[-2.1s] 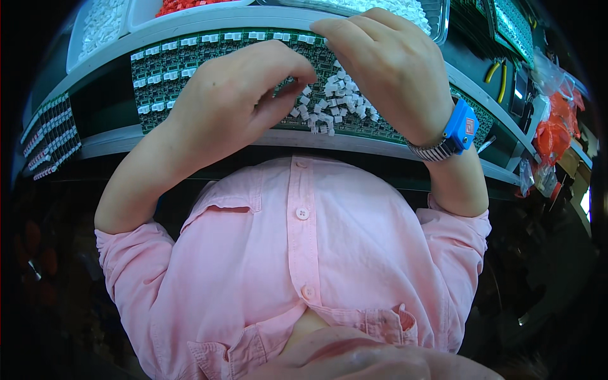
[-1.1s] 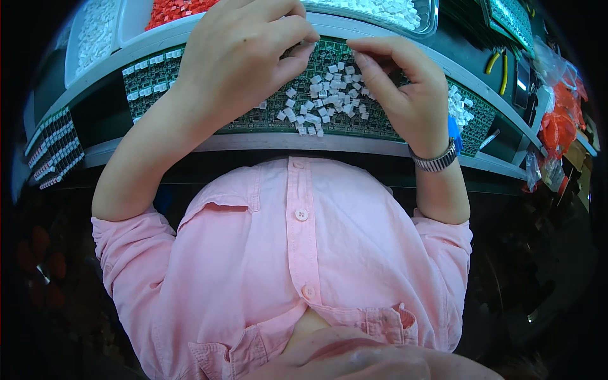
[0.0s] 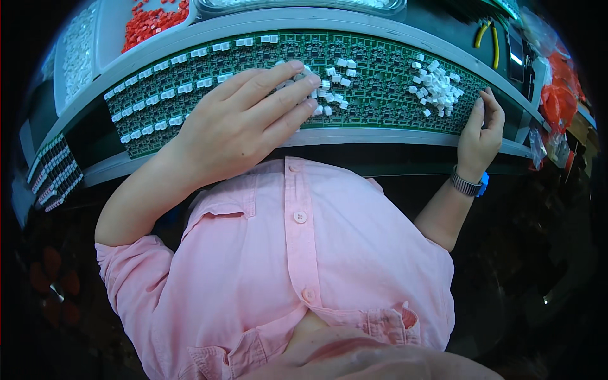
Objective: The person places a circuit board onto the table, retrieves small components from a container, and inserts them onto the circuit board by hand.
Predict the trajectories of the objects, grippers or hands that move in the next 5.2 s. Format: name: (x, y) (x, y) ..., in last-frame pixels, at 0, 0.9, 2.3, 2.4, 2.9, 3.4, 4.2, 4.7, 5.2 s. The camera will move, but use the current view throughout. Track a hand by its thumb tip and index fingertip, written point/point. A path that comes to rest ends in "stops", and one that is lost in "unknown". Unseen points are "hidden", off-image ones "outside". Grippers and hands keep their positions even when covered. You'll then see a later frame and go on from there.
small white connector: hidden hidden (335, 44) (332, 42) (315, 35) hidden hidden hidden hidden
small white connector: hidden hidden hidden hidden hidden hidden hidden (314, 72) (335, 53)
pile of white connectors: (313, 87) (300, 103) stops
left hand: (283, 123)/(308, 103) (249, 93)/(263, 73) (290, 42)/(289, 35) (284, 46)/(289, 36) (275, 75)/(288, 61) (311, 48)/(317, 39) (316, 77)/(324, 66) (287, 80)/(307, 67) (307, 66)/(321, 47)
right hand: (480, 99)/(481, 91) (302, 41)/(276, 28) (345, 49)/(334, 32) (343, 46)/(330, 31) (330, 39)/(310, 13) (336, 76)/(334, 61) (358, 45)/(345, 29) (345, 49)/(335, 32) (354, 72)/(351, 62)

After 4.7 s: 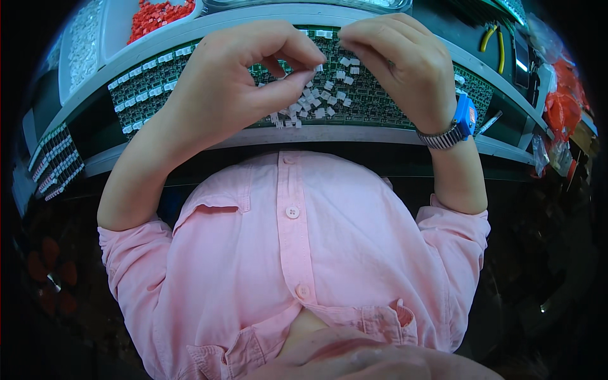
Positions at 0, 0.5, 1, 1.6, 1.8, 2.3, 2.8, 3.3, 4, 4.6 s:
small white connector: (319, 67) (341, 49) (345, 36) hidden hidden hidden hidden hidden hidden hidden
small white connector: (354, 62) (348, 66) (371, 40) stops
small white connector: hidden hidden (341, 79) (341, 79) (342, 78) (398, 43) (388, 43) (387, 44) hidden hidden
left hand: (292, 75)/(312, 63) (312, 62)/(326, 43) (319, 42)/(344, 25) (337, 46)/(350, 32) (346, 45)/(354, 37) (335, 75)/(354, 62) (328, 82)/(343, 69) (335, 69)/(354, 58) (364, 42)/(362, 35) (362, 43)/(364, 35)
right hand: (350, 46)/(342, 29) (359, 70)/(357, 59) (376, 47)/(369, 30) (357, 72)/(360, 54) (352, 81)/(358, 76) (399, 55)/(397, 31) (391, 47)/(381, 27) (390, 52)/(382, 33) (399, 78)/(402, 62) (415, 63)/(413, 40)

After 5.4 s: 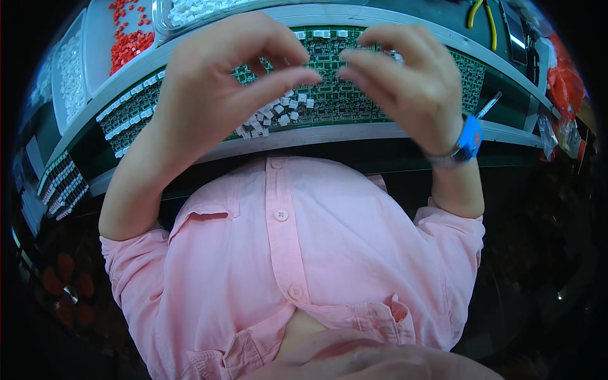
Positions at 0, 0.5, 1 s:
left hand: (292, 75)/(310, 60) (350, 49)/(366, 34) (341, 41)/(338, 31)
right hand: (354, 70)/(349, 52) (383, 68)/(381, 53) (383, 39)/(379, 17)

